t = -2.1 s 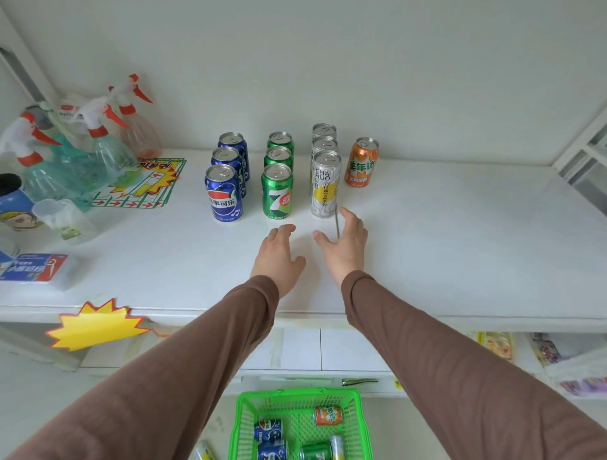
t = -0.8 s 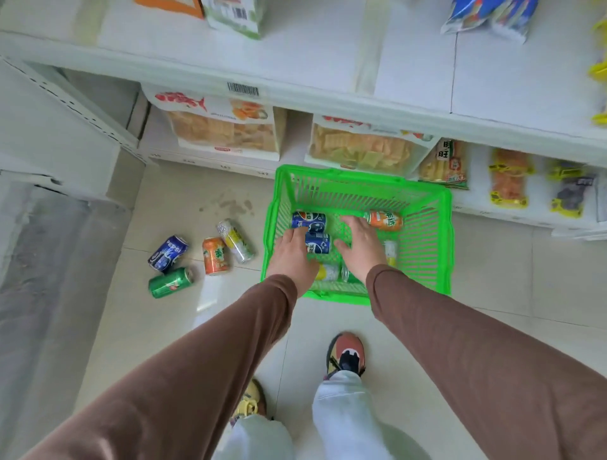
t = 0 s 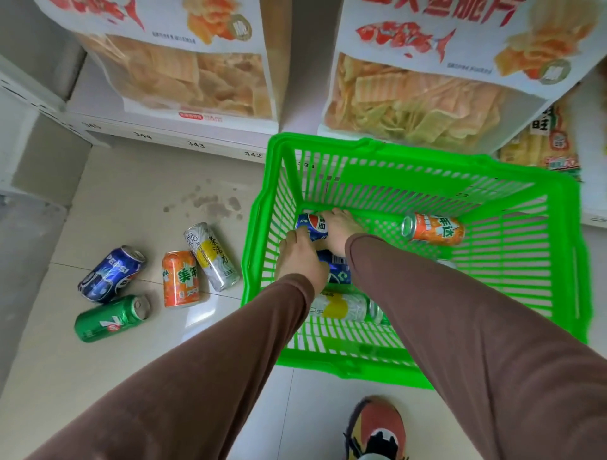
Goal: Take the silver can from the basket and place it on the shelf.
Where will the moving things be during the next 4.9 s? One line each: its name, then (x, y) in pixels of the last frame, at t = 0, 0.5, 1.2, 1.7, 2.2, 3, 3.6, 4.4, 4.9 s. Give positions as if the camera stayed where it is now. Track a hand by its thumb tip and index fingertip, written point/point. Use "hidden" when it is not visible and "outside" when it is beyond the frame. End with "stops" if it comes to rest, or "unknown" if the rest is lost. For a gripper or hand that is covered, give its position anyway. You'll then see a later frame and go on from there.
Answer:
blue Pepsi can: (314, 226) (408, 177) hidden hidden hidden hidden hidden hidden hidden
left hand: (319, 263)/(305, 230) (365, 267)/(334, 186) unknown
right hand: (309, 245)/(321, 214) (365, 214)/(432, 186) unknown

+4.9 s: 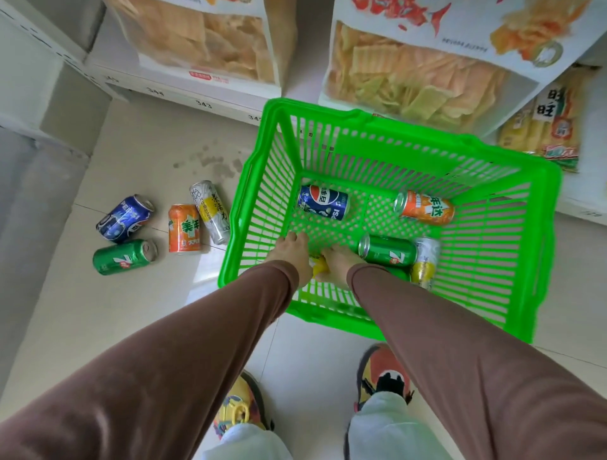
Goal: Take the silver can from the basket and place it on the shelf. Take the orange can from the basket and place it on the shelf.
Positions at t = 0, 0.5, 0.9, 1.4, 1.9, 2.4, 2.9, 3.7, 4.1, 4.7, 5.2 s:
silver and yellow can: (318, 265) (346, 246) hidden hidden hidden hidden hidden hidden hidden hidden hidden
left hand: (307, 263)/(303, 235) (322, 259)/(313, 211) unknown
right hand: (316, 274)/(324, 258) (337, 263)/(358, 252) unknown

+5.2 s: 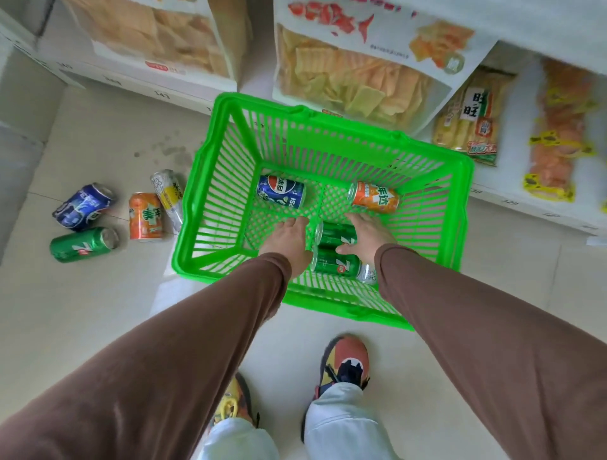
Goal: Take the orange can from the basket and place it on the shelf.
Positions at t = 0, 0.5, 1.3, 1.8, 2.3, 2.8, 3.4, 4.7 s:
right hand: (336, 247)/(348, 213) (329, 249)/(335, 216) unknown

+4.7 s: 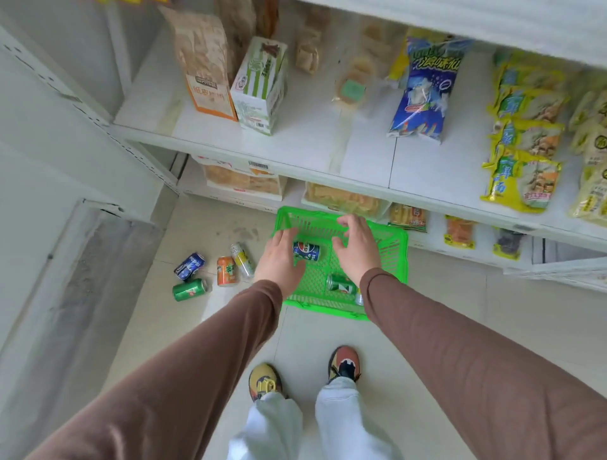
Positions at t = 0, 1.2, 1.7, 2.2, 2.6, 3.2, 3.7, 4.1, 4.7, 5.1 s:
blue Pepsi can: (306, 250) (309, 244) (365, 193) outside outside outside outside outside stops
left hand: (301, 260)/(295, 230) (303, 265)/(292, 249) (334, 215)/(315, 176) outside outside outside outside outside (351, 180)/(356, 147) (327, 262)/(327, 250)
right hand: (338, 238)/(340, 224) (304, 257)/(317, 242) (359, 180)/(360, 180) outside outside outside outside outside (410, 164)/(411, 142) (369, 256)/(368, 245)

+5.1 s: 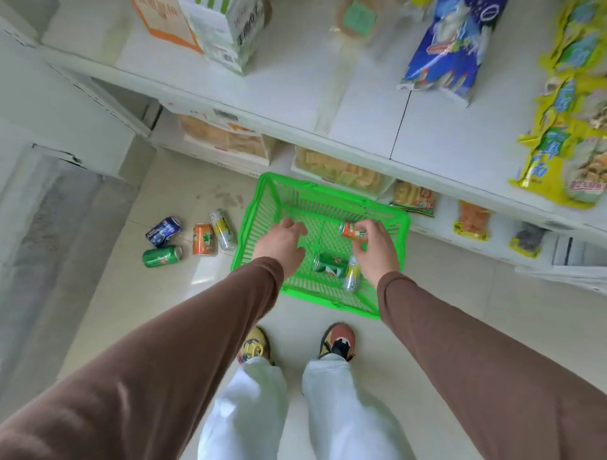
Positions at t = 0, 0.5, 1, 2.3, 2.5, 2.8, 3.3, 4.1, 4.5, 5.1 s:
green 7Up can: (329, 265) (325, 261) (326, 246) hidden hidden hidden hidden hidden hidden hidden
left hand: (302, 246)/(304, 230) (303, 265)/(308, 255) (302, 262)/(304, 252) unknown
right hand: (356, 242)/(357, 229) (331, 271)/(336, 253) (321, 261)/(331, 245) unknown

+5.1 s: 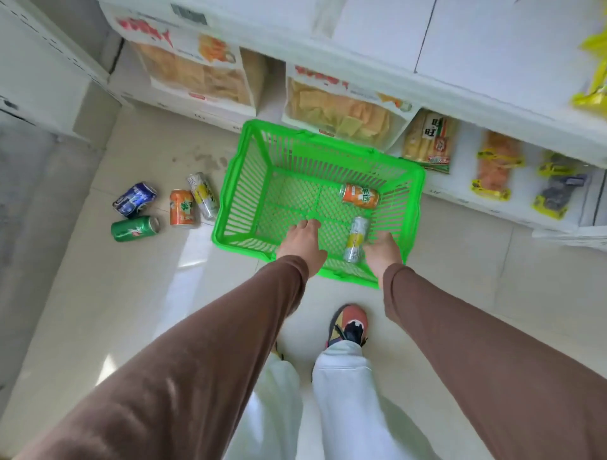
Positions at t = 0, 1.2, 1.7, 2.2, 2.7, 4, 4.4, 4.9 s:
silver and yellow can: (356, 239) (353, 183) hidden hidden hidden hidden hidden hidden
left hand: (322, 251)/(317, 225) (329, 217)/(322, 192) unknown
right hand: (366, 244)/(370, 244) (336, 209)/(361, 186) unknown

